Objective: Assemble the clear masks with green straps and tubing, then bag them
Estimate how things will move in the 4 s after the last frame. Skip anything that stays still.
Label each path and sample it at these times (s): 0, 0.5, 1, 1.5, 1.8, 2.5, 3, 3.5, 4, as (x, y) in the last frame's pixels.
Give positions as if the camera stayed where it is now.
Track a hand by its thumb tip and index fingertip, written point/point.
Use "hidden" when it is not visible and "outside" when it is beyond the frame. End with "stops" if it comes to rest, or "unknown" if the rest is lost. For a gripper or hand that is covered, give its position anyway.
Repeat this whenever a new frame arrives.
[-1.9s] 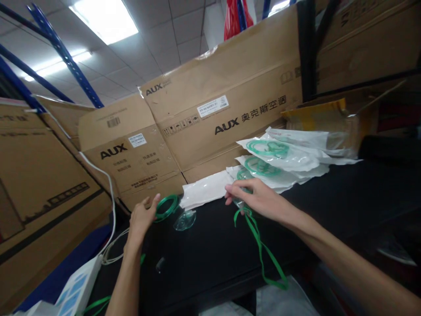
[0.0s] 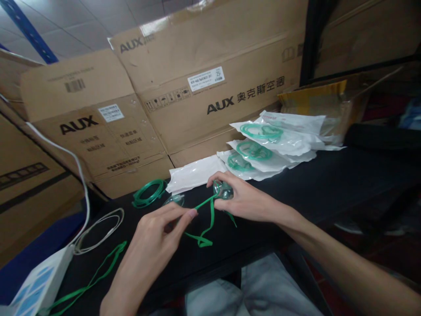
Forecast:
clear oxygen mask: (222, 189) (212, 208) (222, 196) (216, 207) (225, 189) (210, 203) (213, 197) (206, 198) (218, 186)
green elastic strap: (205, 226) (213, 257) (216, 247) (214, 258) (213, 241) (211, 261) (212, 256) (214, 260) (210, 261)
left hand: (198, 213)/(199, 222) (204, 215)/(206, 217) (197, 214)/(196, 221) (206, 215)/(207, 222) (191, 205)/(190, 210) (204, 213)/(198, 229) (201, 215)/(200, 227) (201, 212)/(201, 222) (205, 219)/(204, 229)
right hand: (215, 205)/(207, 190) (208, 225)/(197, 208) (217, 213)/(205, 196) (213, 225)/(198, 204) (219, 206)/(205, 187) (209, 214)/(193, 201) (211, 209)/(196, 194) (209, 213)/(188, 203) (219, 203)/(205, 193)

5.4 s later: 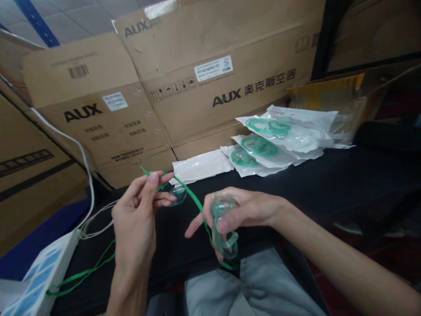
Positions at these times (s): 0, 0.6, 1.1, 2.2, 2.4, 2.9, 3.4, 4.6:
clear oxygen mask: (224, 224) (242, 203) (225, 228) (214, 203) (209, 201) (205, 202) (208, 189) (208, 193)
green elastic strap: (193, 198) (235, 245) (189, 270) (105, 248) (108, 245) (116, 235) stops
metal nose clip: hidden hidden hidden (215, 206) (208, 214) (204, 208) (197, 194) (198, 193)
left hand: (158, 175)/(161, 176) (229, 224)/(213, 184) (218, 233)/(217, 211) (98, 243)/(114, 210) (143, 217)/(151, 199) (207, 212)/(209, 201) (196, 191)/(201, 185) (199, 186)/(204, 186)
right hand: (218, 236)/(211, 225) (235, 225)/(228, 206) (227, 245)/(214, 224) (203, 225)/(203, 201) (199, 228)/(201, 196) (198, 194)/(195, 189) (200, 193)/(200, 175) (203, 195)/(192, 186)

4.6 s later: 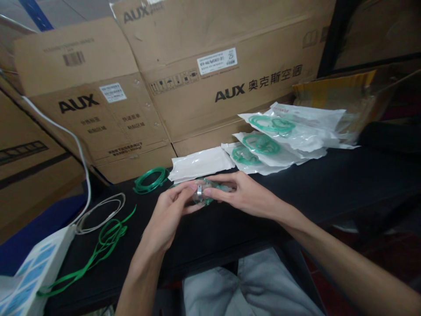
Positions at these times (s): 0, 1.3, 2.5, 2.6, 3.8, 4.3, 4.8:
clear oxygen mask: (209, 190) (214, 192) (213, 185) (213, 185) (212, 190) (216, 185) (211, 198)
metal nose clip: (199, 190) (207, 185) (206, 180) (206, 180) (200, 192) (195, 190) hidden
left hand: (200, 183)/(205, 183) (209, 191)/(206, 173) (206, 188)/(204, 187) (206, 188)/(205, 187) (204, 198)/(204, 184) (196, 197)/(196, 179) (167, 230)/(164, 231)
right hand: (205, 192)/(193, 183) (210, 186)/(195, 179) (209, 183)/(198, 178) (210, 183)/(198, 178) (212, 202)/(206, 188) (214, 189)/(216, 181) (210, 209)/(207, 195)

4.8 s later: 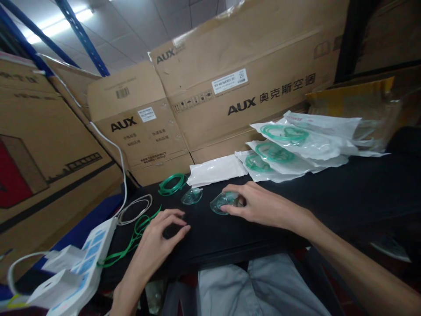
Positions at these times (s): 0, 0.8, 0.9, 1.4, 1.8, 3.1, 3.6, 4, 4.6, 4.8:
clear oxygen mask: (225, 202) (211, 188) (205, 182) (195, 192) (193, 193) (185, 200) stops
left hand: (187, 225)/(185, 226) (185, 207)/(187, 198) (188, 198)/(189, 189) (188, 197)/(189, 191) (185, 189)/(186, 191) unknown
right hand: (223, 209)/(221, 198) (213, 195)/(208, 184) (207, 188)/(203, 179) (198, 197)/(191, 190) (199, 197)/(190, 190) unknown

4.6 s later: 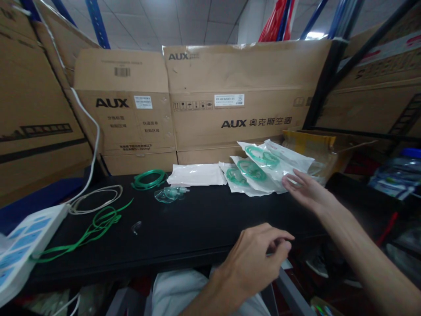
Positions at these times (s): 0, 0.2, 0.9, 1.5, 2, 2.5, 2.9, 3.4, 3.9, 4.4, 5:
white and clear pouch: (268, 162) (268, 163) (238, 156) (230, 156) (197, 151) (197, 174) (202, 174) stops
large green tubing coil: (262, 156) (262, 156) (233, 154) (233, 160) (257, 180) (248, 210) (226, 217) (227, 219) (222, 219) (214, 221) (213, 221)
clear mask with green strap: hidden (270, 160) (242, 155) (242, 169) (261, 180) (257, 206) (235, 208) (236, 208) (229, 206) (222, 205) (215, 208)
left hand: (288, 244)/(299, 239) (287, 245)/(296, 240) (218, 156)/(224, 160) (214, 152)/(218, 155) (180, 153)/(186, 154) (178, 167)/(175, 176) (198, 177)/(195, 173) (217, 174)/(202, 170) (221, 166)/(212, 159) (209, 209)/(209, 202) (199, 207)/(201, 208)
right hand: (290, 171)/(294, 170) (286, 168)/(289, 165) (275, 157)/(273, 153) (246, 170)/(248, 165) (276, 184)/(274, 177) (262, 203)/(260, 198) (240, 202)/(236, 198) (238, 202)/(236, 201) (229, 201)/(227, 200) (231, 192)/(228, 188) (231, 204)/(222, 192)

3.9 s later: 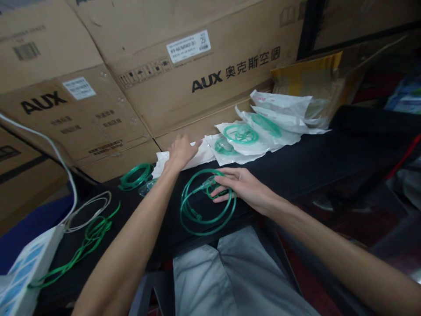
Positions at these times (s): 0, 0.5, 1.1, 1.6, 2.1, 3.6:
large green tubing coil: (208, 202) (203, 203) (203, 204) (199, 207) (201, 207) (201, 215)
clear mask with green strap: (214, 185) (208, 185) (202, 190) (204, 180) (211, 197) (207, 189)
left hand: (201, 141)/(191, 136) (196, 193)/(195, 185) (183, 195)/(187, 195) (185, 185)/(187, 183) (191, 190)/(195, 189) (188, 197)/(192, 198)
right hand: (214, 179)/(211, 179) (214, 169)/(212, 165) (219, 181)/(207, 170) (210, 153)/(207, 161) (190, 189)/(202, 198) (195, 193)/(198, 199)

